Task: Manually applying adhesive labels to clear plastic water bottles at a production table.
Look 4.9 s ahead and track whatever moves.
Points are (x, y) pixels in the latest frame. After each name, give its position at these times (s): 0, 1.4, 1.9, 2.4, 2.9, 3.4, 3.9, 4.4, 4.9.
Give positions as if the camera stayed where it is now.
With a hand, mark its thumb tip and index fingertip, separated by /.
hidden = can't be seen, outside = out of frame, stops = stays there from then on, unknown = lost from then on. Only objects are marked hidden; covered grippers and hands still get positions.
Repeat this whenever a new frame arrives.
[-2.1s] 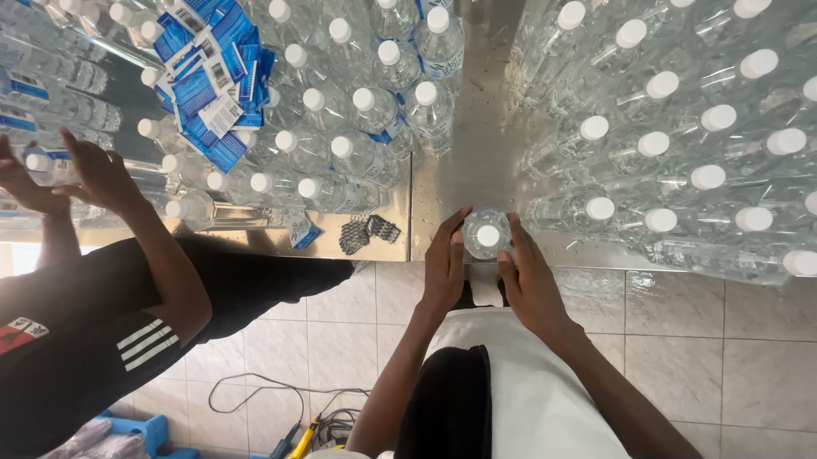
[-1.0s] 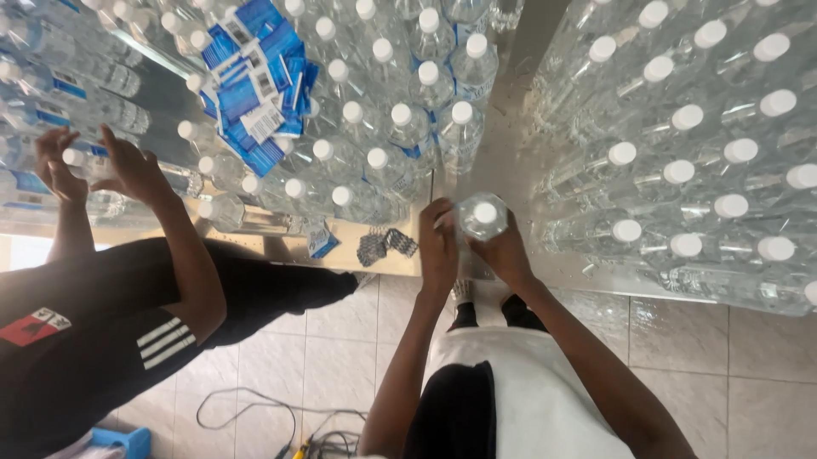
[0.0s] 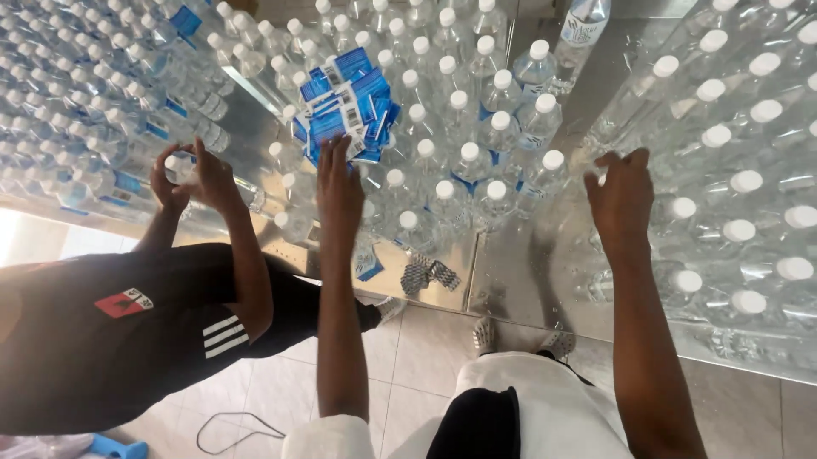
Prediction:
clear water bottle with white cap: (597, 182) (594, 272) stops
blue and white label: hidden (570, 281) (548, 327) (575, 328) (586, 323) (589, 345) (626, 318) (619, 263) (620, 249)
left hand: (355, 170)/(350, 139) (523, 261)/(546, 253) (554, 284)/(561, 329) (544, 268)/(545, 313) (587, 312)/(581, 291) (567, 305)/(574, 307) (635, 280)/(600, 288) (624, 256)/(605, 251) (607, 250)/(637, 224)
right hand: (591, 176)/(600, 167) (579, 267)/(582, 258) (525, 326)/(539, 317) (556, 333)/(569, 296) (596, 319)/(599, 309) (592, 331)/(593, 324) (644, 339)/(649, 326) (627, 292)/(629, 291) (616, 315)/(626, 281)

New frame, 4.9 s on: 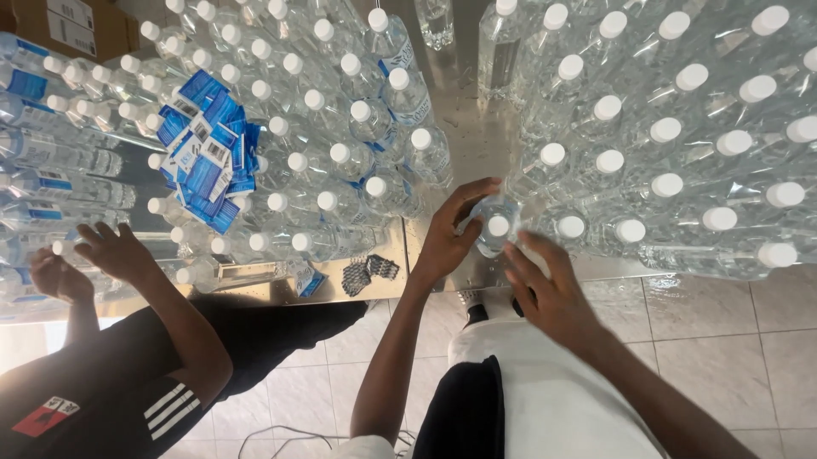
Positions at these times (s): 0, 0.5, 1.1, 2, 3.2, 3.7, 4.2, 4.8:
clear water bottle with white cap: (495, 224) (488, 229) (471, 244) (468, 250) stops
blue and white label: (493, 212) (484, 215) (468, 230) (458, 238) stops
left hand: (482, 215)/(497, 184) (462, 230)/(488, 196) (448, 264)/(458, 212) (449, 270)/(444, 224) (443, 247)/(448, 223) (442, 251)/(440, 225) (444, 251)/(444, 224) (444, 253)/(448, 220)
right hand: (508, 276)/(504, 243) (476, 254)/(504, 214) (480, 261)/(474, 243) (481, 252)/(474, 231) (480, 242)/(466, 228) (486, 246)/(476, 220) (479, 242)/(471, 220) (481, 242)/(467, 218)

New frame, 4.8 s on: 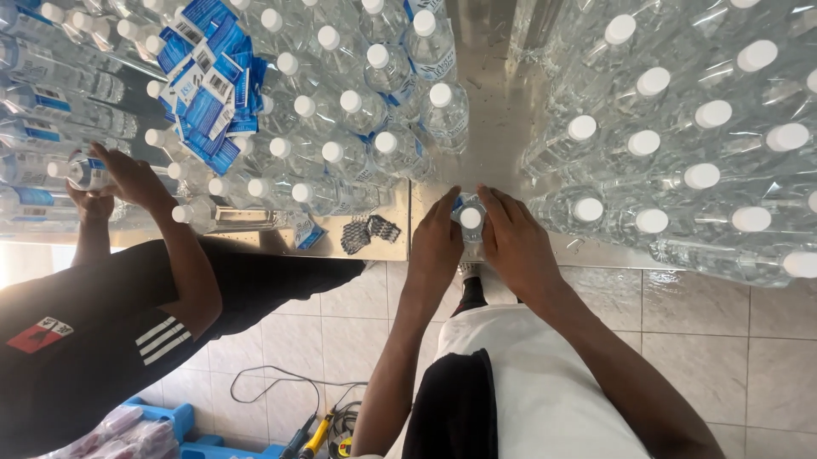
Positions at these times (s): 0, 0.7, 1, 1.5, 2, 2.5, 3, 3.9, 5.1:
right hand: (489, 215)/(479, 188) (490, 224)/(479, 191) (491, 228)/(482, 191) (486, 230)/(484, 195) (484, 231)/(482, 193) (485, 233)/(485, 194) (484, 234)/(485, 192) (474, 243)/(481, 190) (478, 245)/(488, 190)

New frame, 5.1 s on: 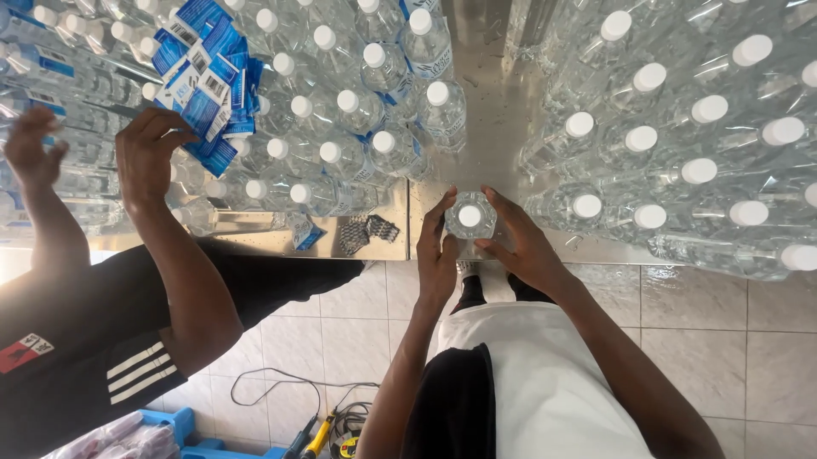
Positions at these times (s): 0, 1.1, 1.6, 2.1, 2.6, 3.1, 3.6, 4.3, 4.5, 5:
clear water bottle with white cap: (443, 113) (443, 113) (443, 113) (443, 113) (443, 113) (446, 89) outside outside stops
clear water bottle with white cap: (470, 217) (473, 216) (473, 216) (474, 215) (439, 184) (442, 138) (467, 50) outside stops
clear water bottle with white cap: (557, 145) (557, 145) (557, 145) (557, 145) (557, 145) (557, 145) (557, 145) (557, 145) (569, 132) (497, 181)
clear water bottle with white cap: (426, 46) (426, 46) (426, 46) (426, 46) (426, 46) (426, 46) (427, 3) outside stops
blue and white label: hidden hidden hidden hidden hidden hidden (463, 66) (457, 1) stops
left hand: (449, 236)/(456, 197) (448, 230)/(447, 223) (446, 226)/(443, 224) (443, 224)/(444, 222) (431, 213)/(433, 210) (440, 217)/(442, 195) (378, 272)/(381, 257) (233, 195)/(235, 183) (207, 123)/(184, 86) (184, 122)/(176, 103)
right hand: (478, 244)/(488, 189) (463, 243)/(482, 195) (463, 237)/(483, 192) (464, 237)/(483, 193) (458, 210)/(481, 171) (438, 170)/(476, 116) (447, 92)/(500, 24) (453, 93)/(469, 45) (530, 141)/(553, 109) (483, 173)/(507, 172)

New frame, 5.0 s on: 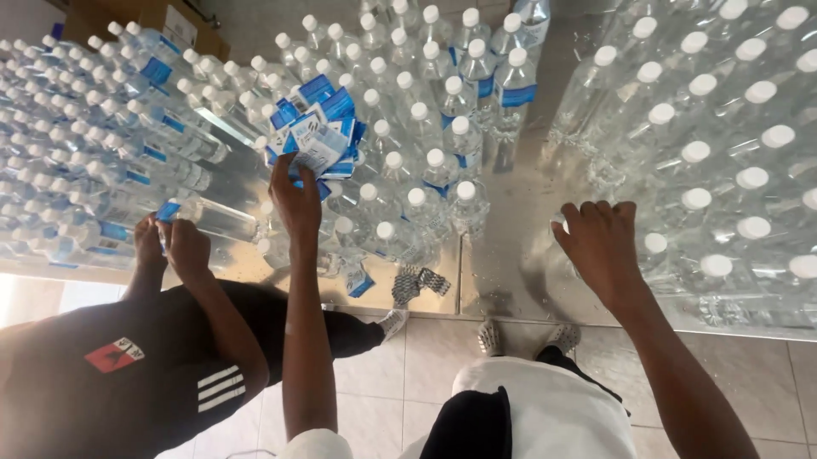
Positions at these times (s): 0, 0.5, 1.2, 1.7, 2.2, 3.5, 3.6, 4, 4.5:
clear water bottle with white cap: (557, 236) (557, 265) (557, 265) (557, 265) (557, 265) (564, 259) stops
blue and white label: (317, 148) (518, 250) (561, 287) (596, 318) (630, 336) (575, 240) (572, 240) (567, 245) (576, 236)
left hand: (303, 167)/(300, 152) (484, 255)/(477, 242) (543, 277)/(546, 318) (556, 259)/(545, 304) (589, 295)/(589, 290) (550, 261)/(563, 230) (549, 266)/(561, 232) stops
right hand: (552, 223)/(571, 225) (579, 241)/(583, 214) (541, 333)/(558, 339) (571, 330)/(574, 301) (602, 324)/(595, 305) (580, 291)/(571, 278) (570, 289)/(567, 279) (585, 265)/(588, 259) (579, 280)/(578, 274)

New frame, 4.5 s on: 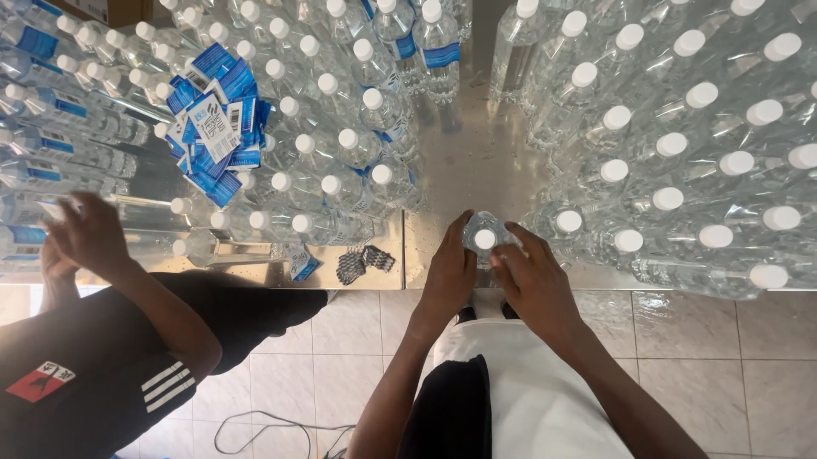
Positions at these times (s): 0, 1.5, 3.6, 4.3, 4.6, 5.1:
clear water bottle with white cap: (484, 238) (485, 238) (411, 93) stops
clear water bottle with white cap: (551, 226) (551, 226) (469, 256) (500, 245) stops
blue and white label: (480, 224) hidden (414, 105) stops
blue and white label: hidden hidden (405, 188) (469, 292) (484, 311) (487, 303)
left hand: (467, 250)/(472, 210) (451, 245)/(459, 226) (383, 239)/(386, 216) (436, 240)/(460, 268) (464, 258)/(465, 306) (450, 257)/(467, 287)
right hand: (496, 262)/(496, 255) (508, 256)/(516, 219) (453, 265)/(465, 214) (465, 285)/(474, 274) (481, 282)/(501, 299) (475, 307)/(484, 286)

